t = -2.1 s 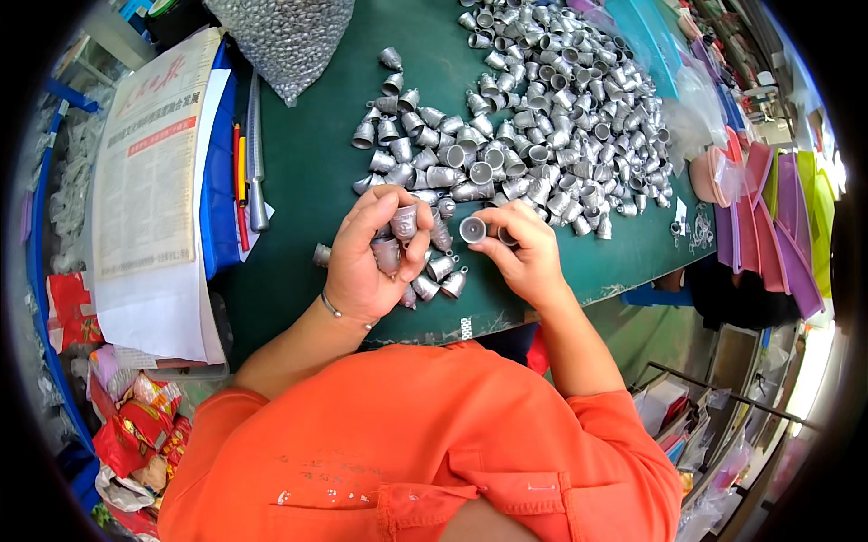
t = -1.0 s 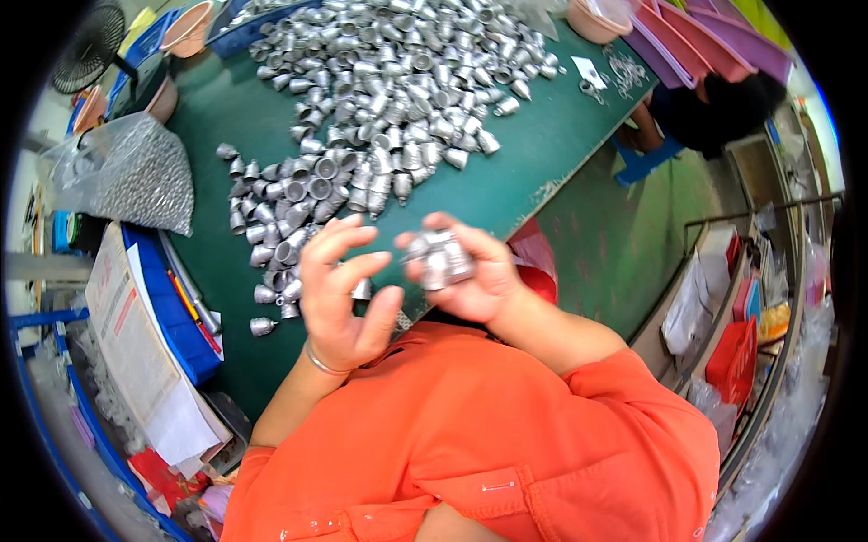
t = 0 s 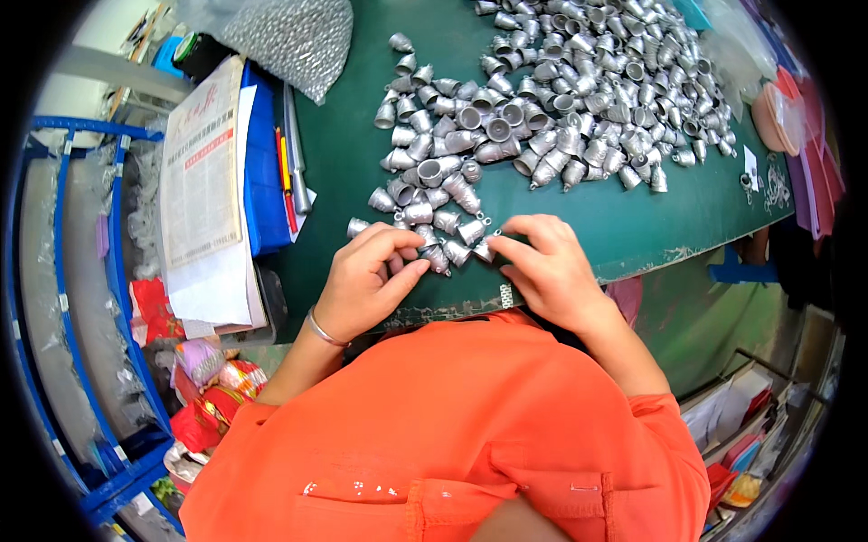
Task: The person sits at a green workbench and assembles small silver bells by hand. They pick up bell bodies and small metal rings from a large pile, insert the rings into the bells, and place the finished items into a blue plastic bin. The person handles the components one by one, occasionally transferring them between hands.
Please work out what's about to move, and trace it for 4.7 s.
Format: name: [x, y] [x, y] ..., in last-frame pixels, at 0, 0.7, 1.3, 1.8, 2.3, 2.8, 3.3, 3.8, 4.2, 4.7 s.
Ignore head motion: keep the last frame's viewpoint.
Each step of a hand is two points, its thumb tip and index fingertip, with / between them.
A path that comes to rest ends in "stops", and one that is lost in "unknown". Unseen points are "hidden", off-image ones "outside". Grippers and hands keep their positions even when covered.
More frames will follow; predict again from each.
silver bell: [484, 249] [478, 274] [378, 236] [394, 232] [362, 243] [363, 239] [364, 236] [437, 265] [474, 281] hidden
silver bell: [472, 230] [472, 230] [474, 233] [503, 245] [517, 232] [529, 219] [529, 212] hidden hidden hidden
silver bell: [465, 198] [465, 198] [465, 198] [465, 198] [466, 194] [493, 224] hidden hidden hidden hidden
left hand: [419, 265]/[419, 246] [469, 299]/[468, 251] [367, 220]/[393, 214] [387, 229]/[404, 212] [367, 228]/[387, 217] [387, 227]/[397, 216] [393, 233]/[401, 224] [428, 217]/[472, 240] [471, 238]/[515, 251] [481, 238]/[515, 251]
right hand: [512, 265]/[502, 243] [513, 262]/[478, 259] [488, 244]/[478, 220] [527, 238]/[486, 226] [474, 212]/[486, 188] [506, 228]/[498, 205] [562, 178]/[537, 168] [475, 274]/[464, 226] [648, 218]/[654, 214] [645, 183]/[661, 164]

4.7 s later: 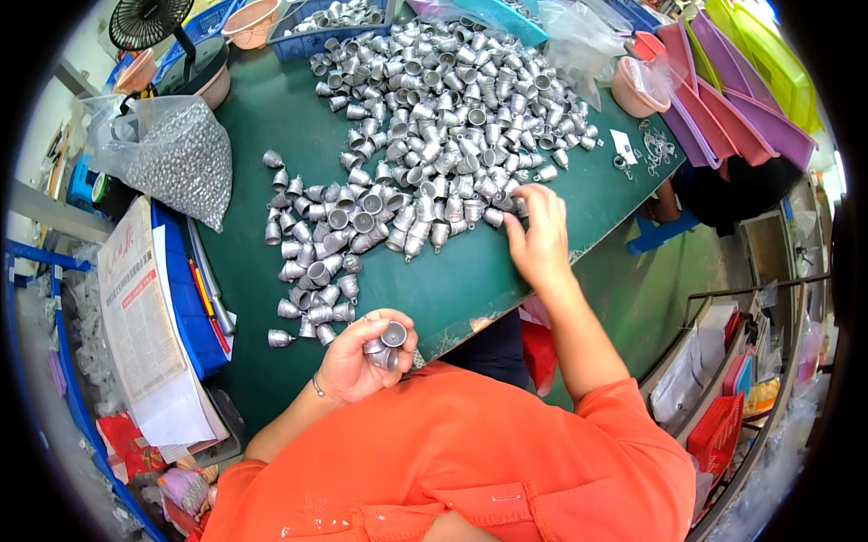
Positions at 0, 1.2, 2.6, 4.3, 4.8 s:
silver bell: hidden hidden hidden [472, 241] [490, 253]
left hand: [376, 317]/[407, 319] [363, 318]/[385, 314] [380, 326]/[405, 326] stops
right hand: [512, 215]/[521, 193] [492, 225]/[504, 210] [450, 217]/[427, 198] [476, 262]/[471, 229] [526, 215]/[525, 214]

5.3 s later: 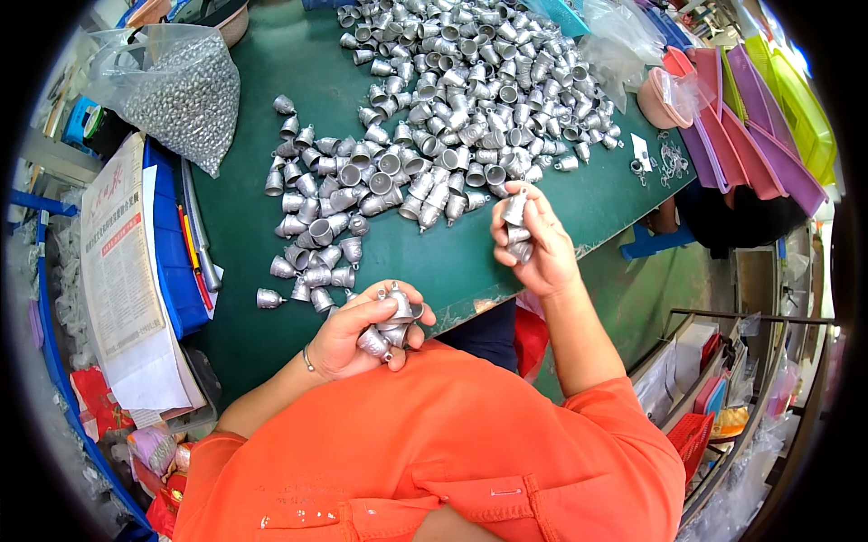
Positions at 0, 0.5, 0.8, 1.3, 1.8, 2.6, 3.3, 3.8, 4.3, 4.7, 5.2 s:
bunch of silver bells: [387, 322] [356, 275] [417, 237] [577, 301] hidden hidden hidden hidden hidden hidden hidden
silver bell: [519, 245] [473, 248] hidden hidden hidden hidden hidden hidden hidden hidden hidden
silver bell: [515, 209] [469, 218] hidden hidden hidden hidden hidden hidden hidden hidden hidden
silver bell: hidden hidden hidden hidden hidden [403, 279] [404, 294] [321, 284] [341, 281] [358, 278] [321, 283]
silver bell: hidden hidden hidden hidden hidden [385, 244] [385, 244] [423, 247] [445, 251] [455, 265] [448, 270]
silver bell: hidden hidden hidden hidden hidden hidden [384, 245] [384, 245] [390, 254] [396, 262] [361, 263]
left hand: [388, 297]/[413, 296] [349, 249]/[370, 232] [441, 270]/[443, 242] [344, 255]/[353, 243] [283, 285]/[268, 260] [371, 305]/[343, 264] [406, 331]/[386, 288] [343, 289]/[337, 259] [392, 266]/[388, 246] [389, 273]/[381, 251] [365, 280]/[345, 257]
right hand: [533, 201]/[510, 185] [489, 210]/[467, 199] [442, 202]/[407, 197] [602, 292]/[591, 278] [552, 272]/[546, 270] [428, 285]/[404, 268] [414, 308]/[395, 291] [423, 256]/[422, 230] [466, 229]/[444, 234] [444, 229]/[439, 234] [397, 245]/[397, 221]

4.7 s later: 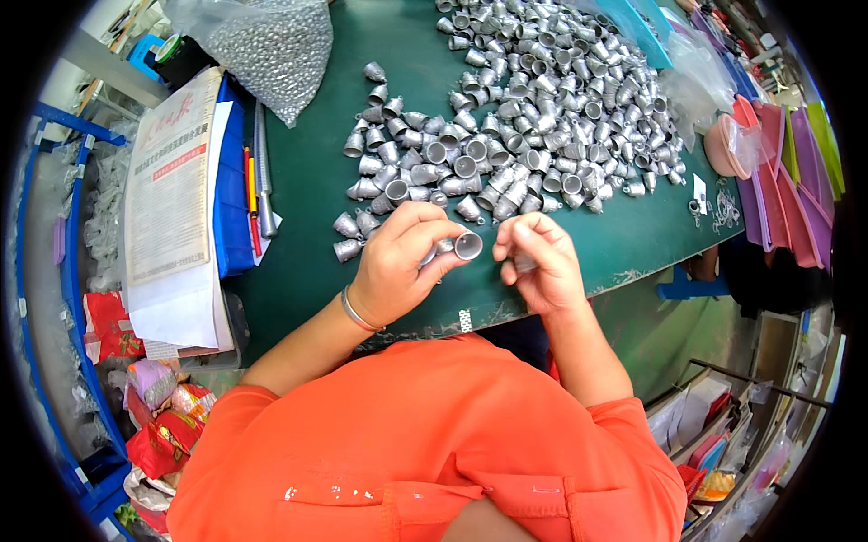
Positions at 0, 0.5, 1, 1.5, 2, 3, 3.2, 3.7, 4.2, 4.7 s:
silver bell: [427, 253] [391, 250] [369, 251] hidden hidden hidden hidden hidden hidden hidden
silver bell: [468, 245] [436, 239] [384, 230] hidden hidden hidden hidden hidden hidden hidden
silver bell: [469, 209] [461, 215] [515, 244] hidden hidden hidden hidden hidden hidden hidden
silver bell: hidden hidden hidden hidden [463, 270] [438, 262] [453, 281] hidden hidden hidden
silver bell: hidden hidden [435, 224] [435, 224] [435, 224] [435, 224] [435, 224] [446, 224] [458, 251] hidden
bunch of silver bells: hidden hidden hidden hidden hidden [393, 259] [408, 270] [361, 241] [369, 260] [360, 264]
left hand: [458, 255]/[457, 231] [435, 256]/[422, 229] [344, 215]/[392, 204] [419, 284]/[421, 264] [428, 284]/[426, 262] [427, 281]/[420, 228] [448, 304]/[446, 243] [377, 251]/[376, 226] [378, 242]/[378, 242] [375, 252]/[368, 248]
right hand: [518, 224]/[511, 228] [466, 231]/[472, 207] [553, 222]/[515, 206] [466, 267]/[444, 251] [475, 272]/[479, 252] [454, 268]/[446, 245] [458, 291]/[446, 274] [442, 239]/[470, 229] [459, 270]/[456, 244] [436, 208]/[449, 195]

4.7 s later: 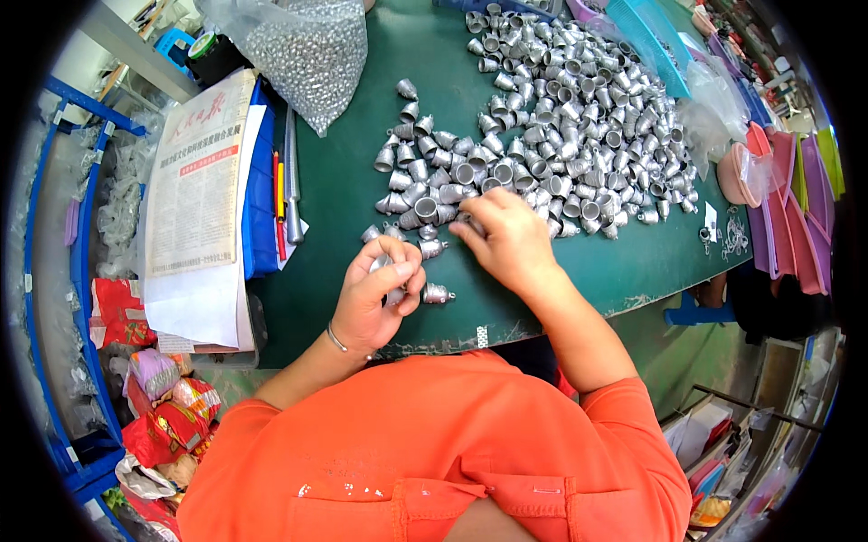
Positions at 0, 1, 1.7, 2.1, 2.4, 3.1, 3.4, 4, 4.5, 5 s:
bunch of silver bells: [388, 278] [465, 272] [606, 345] hidden hidden hidden hidden hidden hidden hidden
silver bell: [435, 294] [435, 294] [435, 294] [435, 294] [435, 294] [448, 307] [401, 292] [380, 299] [361, 288] [344, 278]
silver bell: [431, 248] [431, 248] [431, 248] [431, 248] [431, 248] [431, 248] [427, 249] [452, 278] [386, 273] [382, 274]
silver bell: hidden hidden hidden hidden [392, 238] [392, 238] [392, 238] [392, 238] [417, 261] [441, 283]
left hand: [403, 267]/[396, 263] [492, 277]/[478, 263] [432, 253]/[436, 246] [385, 248]/[386, 241] [372, 257]/[370, 246] [447, 345]/[434, 285] [410, 304]/[405, 281] [417, 304]/[401, 285] [384, 288]/[376, 265] [373, 268]/[365, 261]
right hand: [461, 227]/[475, 216] [494, 230]/[456, 234] [634, 332]/[617, 322] [603, 316]/[594, 313] [577, 283]/[587, 270] [464, 298]/[441, 281] [444, 265]/[435, 249] [467, 251]/[429, 255] [437, 271]/[402, 250] [457, 297]/[440, 269]

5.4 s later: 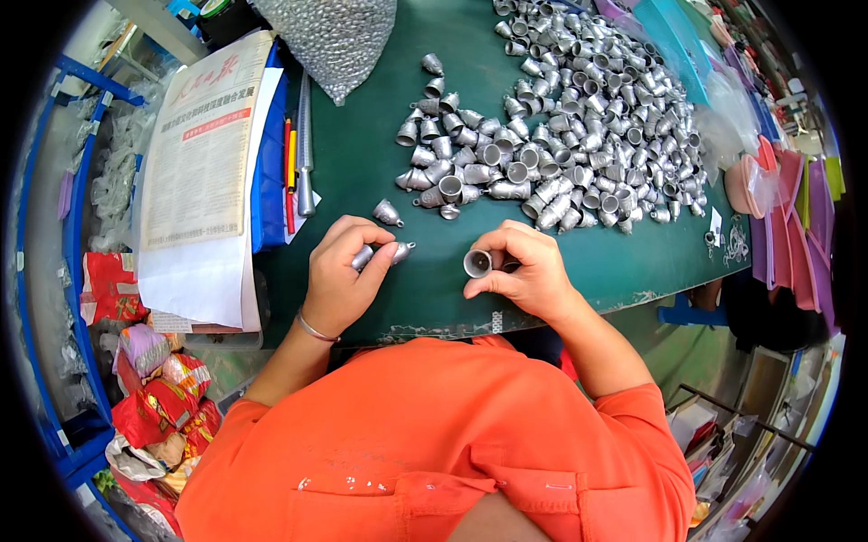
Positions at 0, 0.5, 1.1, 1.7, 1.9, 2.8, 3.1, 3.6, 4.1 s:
silver bell: [362, 256] [333, 248] [357, 255] hidden hidden hidden hidden hidden hidden
silver bell: [400, 251] [398, 251] [458, 249] hidden hidden hidden hidden hidden hidden
silver bell: [477, 263] [493, 237] hidden hidden hidden hidden hidden hidden hidden
silver bell: [388, 213] [388, 213] [388, 213] [388, 213] [383, 212] [572, 260] [568, 265] [562, 273] [535, 290]
bunch of silver bells: hidden hidden hidden [411, 301] [402, 309] [420, 301] [434, 300] [440, 300] [473, 315]
silver bell: hidden hidden hidden hidden hidden hidden [543, 231] [553, 249] [525, 269]
left hand: [390, 246]/[386, 241] [360, 236]/[356, 232] [389, 248]/[387, 244] [395, 259]/[430, 272] [398, 281]/[421, 283] [424, 278]/[439, 276] [436, 276]/[452, 274] [445, 277]/[459, 274] [470, 260]/[505, 285]
right hand: [467, 293]/[478, 256] [467, 248]/[455, 240] [474, 256]/[436, 244] [410, 240]/[403, 238] [400, 225]/[383, 201] [539, 256]/[538, 250] [548, 245]/[551, 222] [572, 246]/[549, 222] [545, 258]/[530, 248]

